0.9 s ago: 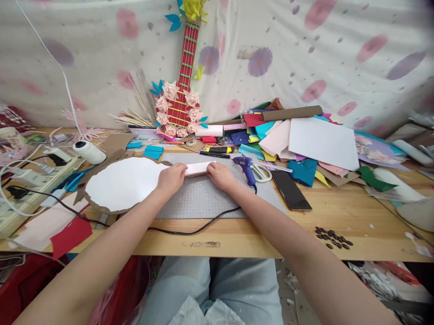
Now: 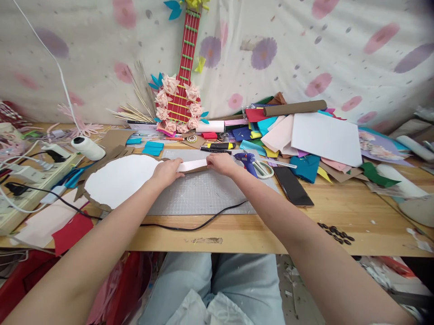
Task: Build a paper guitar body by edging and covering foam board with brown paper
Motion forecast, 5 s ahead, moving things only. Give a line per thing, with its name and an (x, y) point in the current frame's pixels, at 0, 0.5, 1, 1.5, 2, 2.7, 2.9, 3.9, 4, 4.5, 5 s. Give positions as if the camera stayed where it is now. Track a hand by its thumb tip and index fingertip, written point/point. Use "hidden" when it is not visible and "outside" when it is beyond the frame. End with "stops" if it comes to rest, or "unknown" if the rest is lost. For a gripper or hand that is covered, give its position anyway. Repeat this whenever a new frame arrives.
left hand: (183, 174)/(181, 163) (174, 173)/(178, 158) (176, 176)/(180, 163) (178, 176)/(181, 165) (171, 171)/(176, 164) (173, 174)/(180, 167) (174, 175)/(180, 168) (175, 176)/(180, 169) stops
right hand: (209, 166)/(209, 166) (203, 174)/(202, 164) (198, 162)/(200, 155) (202, 178)/(197, 174) (228, 165)/(227, 159) (221, 167)/(224, 163) (220, 170)/(223, 164) (220, 170)/(217, 171) (219, 171)/(217, 171) (208, 173)/(208, 174) (246, 177)/(253, 179)

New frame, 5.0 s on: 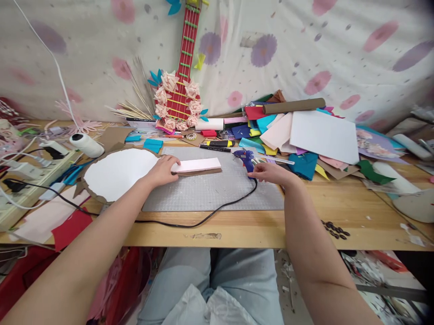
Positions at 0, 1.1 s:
blue hot glue gun: (247, 160) (198, 173)
left hand: (175, 175)/(180, 166) (173, 157)/(172, 157)
right hand: (245, 174)/(252, 175) (194, 180)/(198, 176)

